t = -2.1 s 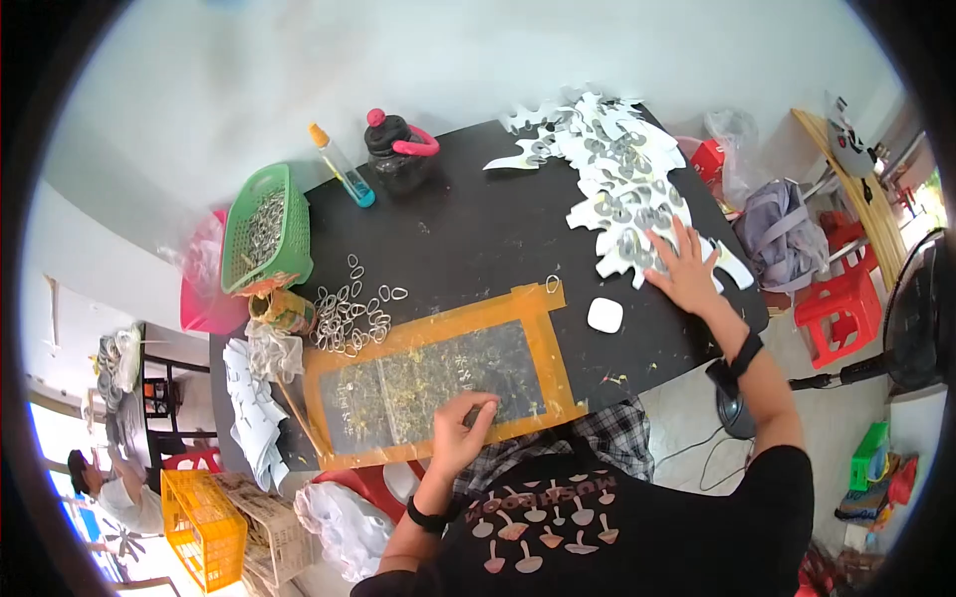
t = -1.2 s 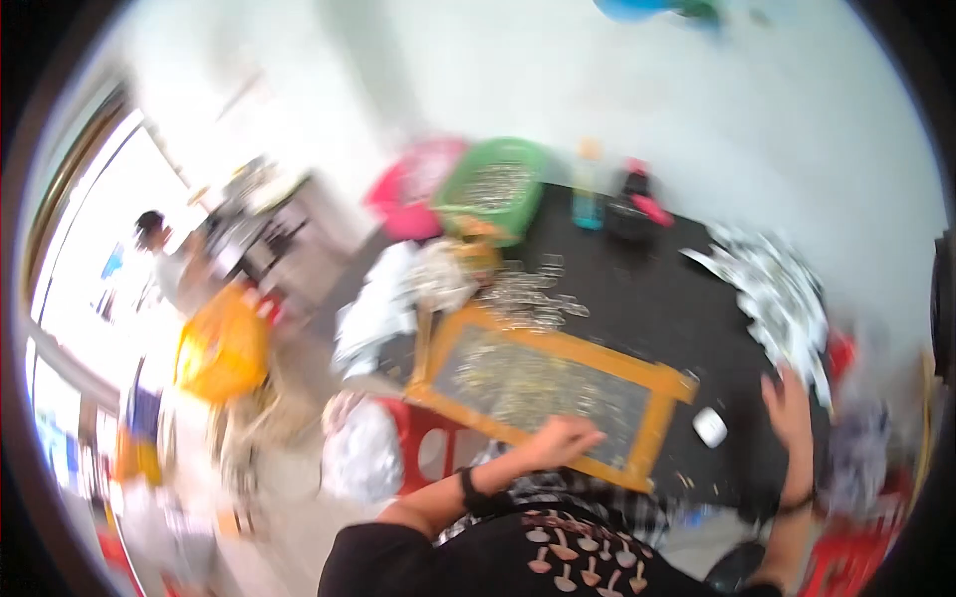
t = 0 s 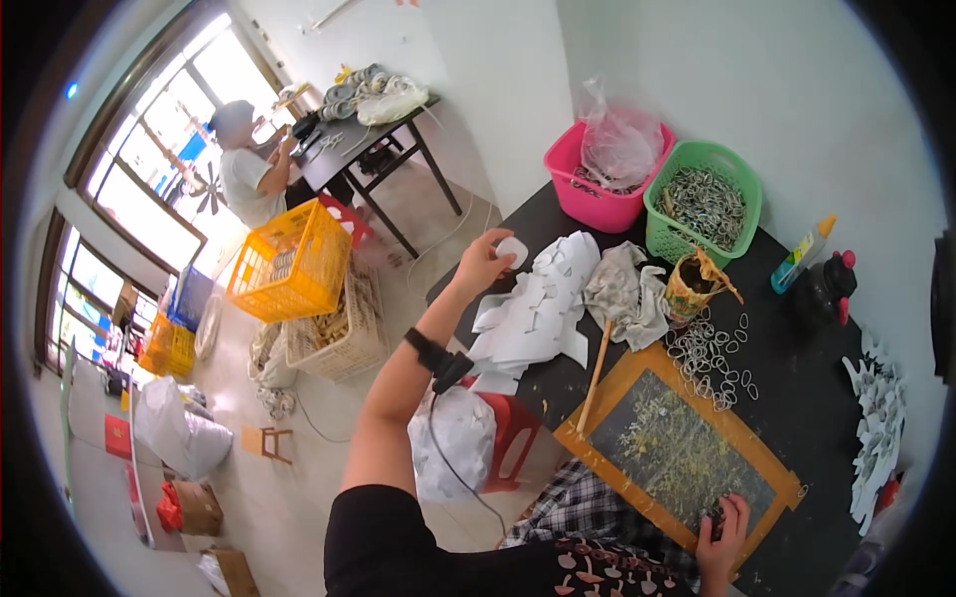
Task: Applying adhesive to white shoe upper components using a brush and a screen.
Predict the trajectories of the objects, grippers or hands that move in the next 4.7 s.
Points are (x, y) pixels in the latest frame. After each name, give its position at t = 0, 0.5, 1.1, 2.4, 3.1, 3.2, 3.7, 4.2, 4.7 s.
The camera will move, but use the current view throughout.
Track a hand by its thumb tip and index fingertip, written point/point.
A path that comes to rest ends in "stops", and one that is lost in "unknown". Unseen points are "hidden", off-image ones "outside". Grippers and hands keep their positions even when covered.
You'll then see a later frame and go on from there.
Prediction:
small white earbud case: (511, 252) (526, 227) stops
wooden-handled glue brush: (595, 376) (595, 376) (595, 376) (618, 344) (661, 417) (663, 416) (631, 362) stops
crumpled off-white rag: (626, 294) (626, 294) (626, 294) (632, 289) (631, 287) (631, 286) (626, 277) (632, 268) (624, 270)
left hand: (514, 256)/(509, 233) (496, 240)/(500, 230) (498, 238)/(507, 222) (611, 305)/(623, 298) (611, 305)/(618, 296) (612, 304)/(617, 296) (606, 276)/(599, 283) (646, 308)/(634, 290) (630, 300)/(622, 292)
right hand: (709, 520)/(722, 502) (709, 524)/(719, 510) (710, 520)/(721, 506) (612, 376)/(623, 346) (651, 462)/(656, 431) (655, 461)/(661, 430) (623, 376)/(635, 338) (618, 369)/(629, 337) (625, 368)/(632, 338)

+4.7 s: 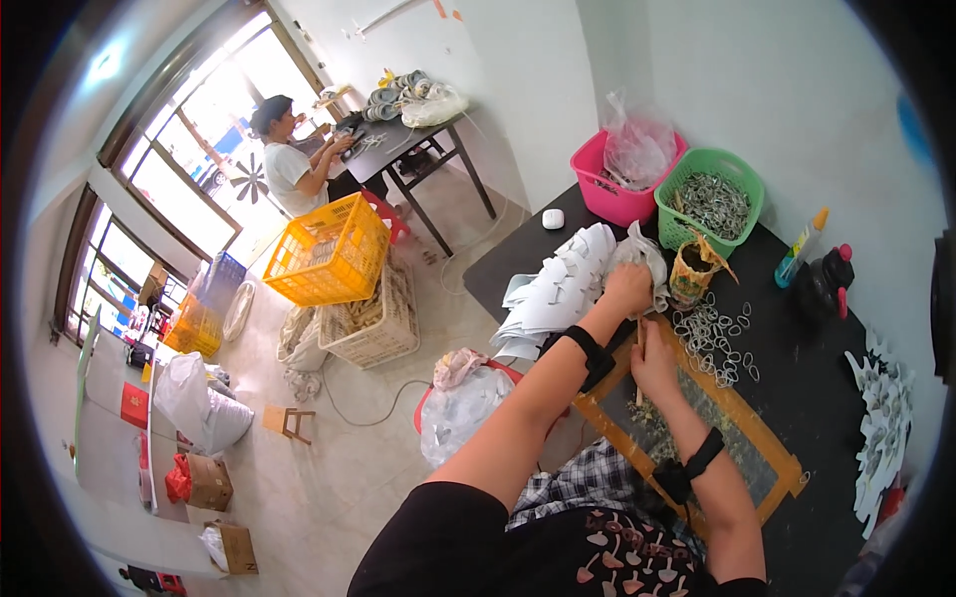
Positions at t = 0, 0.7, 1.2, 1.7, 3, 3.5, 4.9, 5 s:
wooden-handled glue brush: (641, 346) (656, 385) (633, 349) (629, 355) (632, 346) (630, 341) (643, 335) (640, 337)
left hand: (644, 290)/(638, 282) (639, 280)/(629, 278) (634, 271)/(621, 261) (639, 281)/(621, 258) (636, 291)/(615, 253) (635, 280)/(616, 255) (620, 250)/(612, 251) (630, 273)/(609, 255)
right hand: (636, 346)/(643, 319) (664, 417)/(673, 385) (638, 356)/(646, 327) (635, 380)/(642, 346) (635, 347)/(640, 328) (635, 351)/(642, 339) (652, 363)/(656, 344) (645, 356)/(650, 338)

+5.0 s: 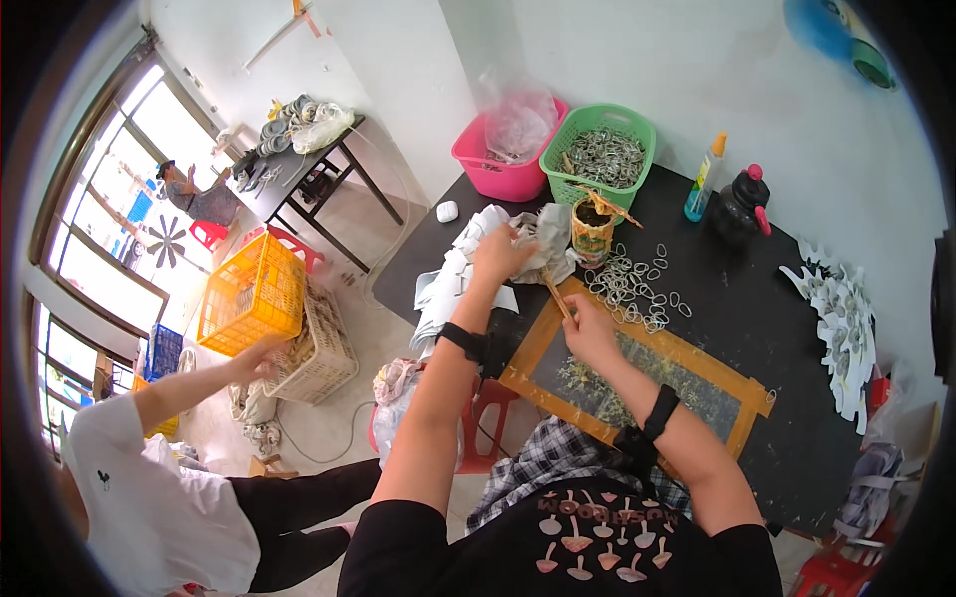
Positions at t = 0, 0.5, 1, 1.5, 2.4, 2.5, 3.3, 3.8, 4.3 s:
wooden-handled glue brush: (563, 304) (559, 300) (560, 295) (569, 305) (566, 311) (563, 313) (593, 324) (562, 285) (575, 240)
crumpled off-white rag: (544, 242) (537, 231) (550, 239) (550, 240) (541, 225) (544, 238) (522, 233) (542, 243) (544, 247)
left hand: (534, 245)/(509, 233) (549, 237)/(511, 231) (547, 232)/(543, 238) (549, 229)/(542, 235) (522, 229)/(533, 229) (532, 237)/(533, 231) (510, 223)/(511, 217) (489, 227)/(530, 222) (521, 240)/(533, 249)
right hand: (567, 322)/(568, 303) (561, 318)/(562, 299) (564, 316)/(565, 296) (577, 334)/(580, 314) (574, 328)/(560, 318) (569, 330)/(556, 320) (602, 356)/(588, 342) (576, 322)/(567, 308) (557, 299)/(568, 278)

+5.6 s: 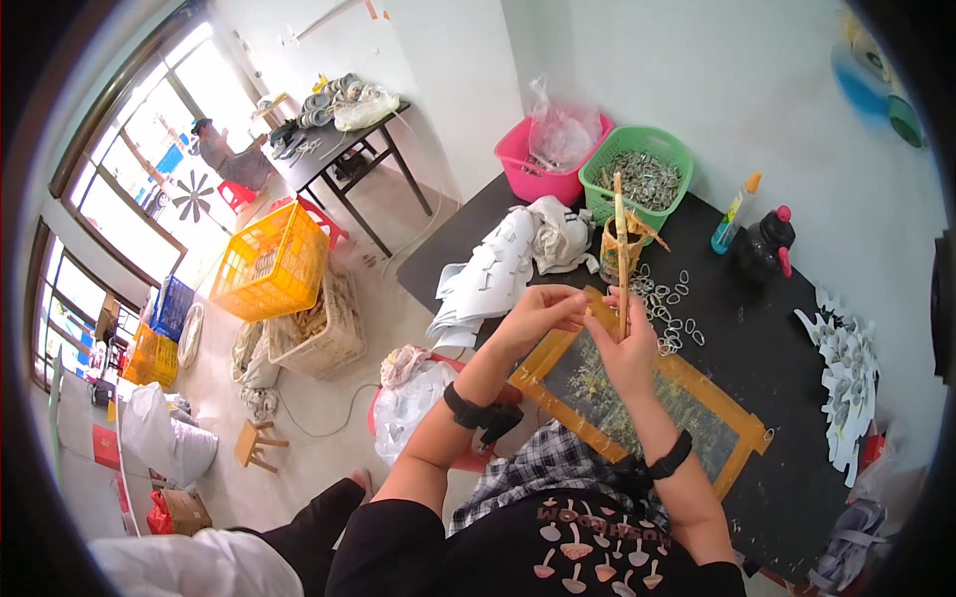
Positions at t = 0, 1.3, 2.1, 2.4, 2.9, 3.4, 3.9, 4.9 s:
wooden-handled glue brush: (621, 257) (623, 346) (609, 354) (608, 340) (612, 312) (626, 314) (590, 326) (564, 300)
crumpled off-white rag: (560, 234) (560, 234) (560, 234) (560, 234) (562, 226) (583, 233) (551, 269) (562, 271)
left hand: (579, 296)/(583, 296) (456, 360)/(474, 353) (529, 362)/(538, 331) (521, 292)/(544, 277) (576, 235)/(543, 214) (568, 224)/(554, 212) (497, 226)/(488, 220) (548, 301)/(523, 262)
right hand: (591, 321)/(613, 295) (616, 406)/(624, 382) (618, 401)/(621, 379) (618, 388)/(620, 365) (617, 357)/(624, 336) (627, 361)/(632, 340) (603, 360)/(607, 340) (581, 353)/(586, 325)

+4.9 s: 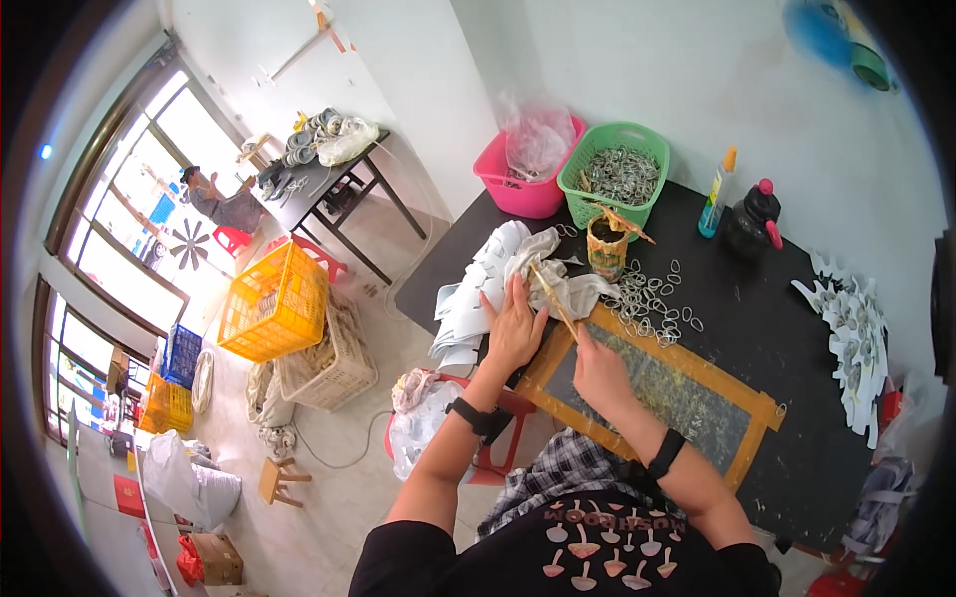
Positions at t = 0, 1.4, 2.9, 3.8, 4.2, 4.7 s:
wooden-handled glue brush: (559, 306) (587, 302) (559, 308) (553, 318) stops
left hand: (543, 309)/(514, 274) (551, 305)/(534, 267) (501, 297)/(471, 275) (519, 273)/(514, 265) (518, 276)/(502, 253) (513, 258)/(498, 259)
right hand: (582, 356)/(584, 327) (599, 348)/(598, 337) (579, 356)/(582, 321) (557, 350)/(557, 350) (539, 341)/(544, 338) (556, 355)/(559, 360)

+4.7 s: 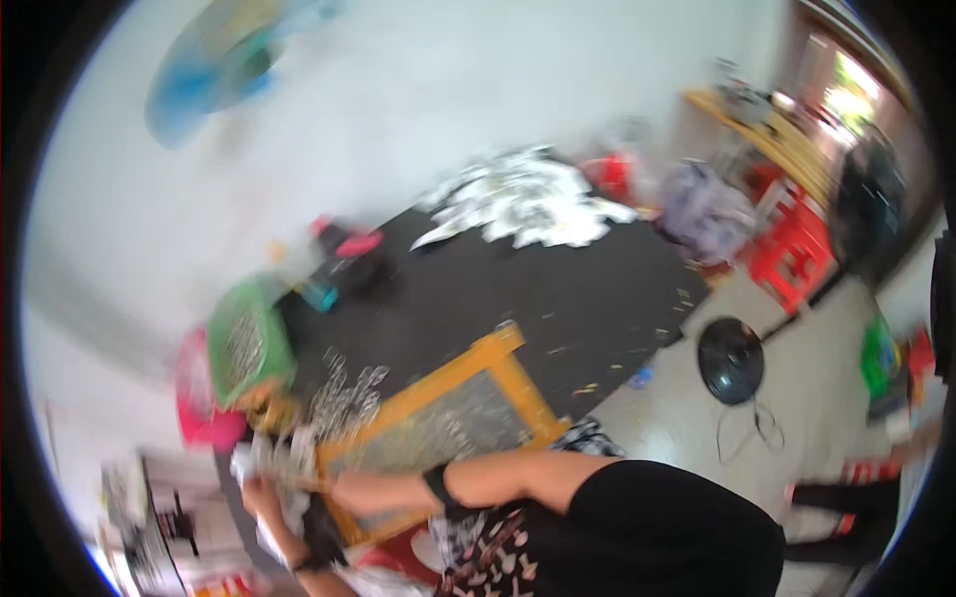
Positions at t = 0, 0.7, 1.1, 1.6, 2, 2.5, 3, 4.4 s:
wooden-handled glue brush: (314, 484) hidden hidden (396, 393) (365, 328) (236, 394) (239, 392) (233, 380)
left hand: (266, 471)/(263, 480) (286, 473)/(279, 465) (281, 467)/(272, 458) (261, 446)/(257, 432) (252, 479)/(241, 476) (288, 498)/(267, 496) (290, 480)/(259, 479) (296, 445)/(265, 440)
right hand: (345, 501)/(353, 498) (354, 468)/(340, 468) (370, 453)/(350, 453) (438, 400)/(416, 406) (363, 300)/(354, 309) (233, 402)/(232, 394) (233, 397)/(239, 393) (229, 390)/(238, 384)

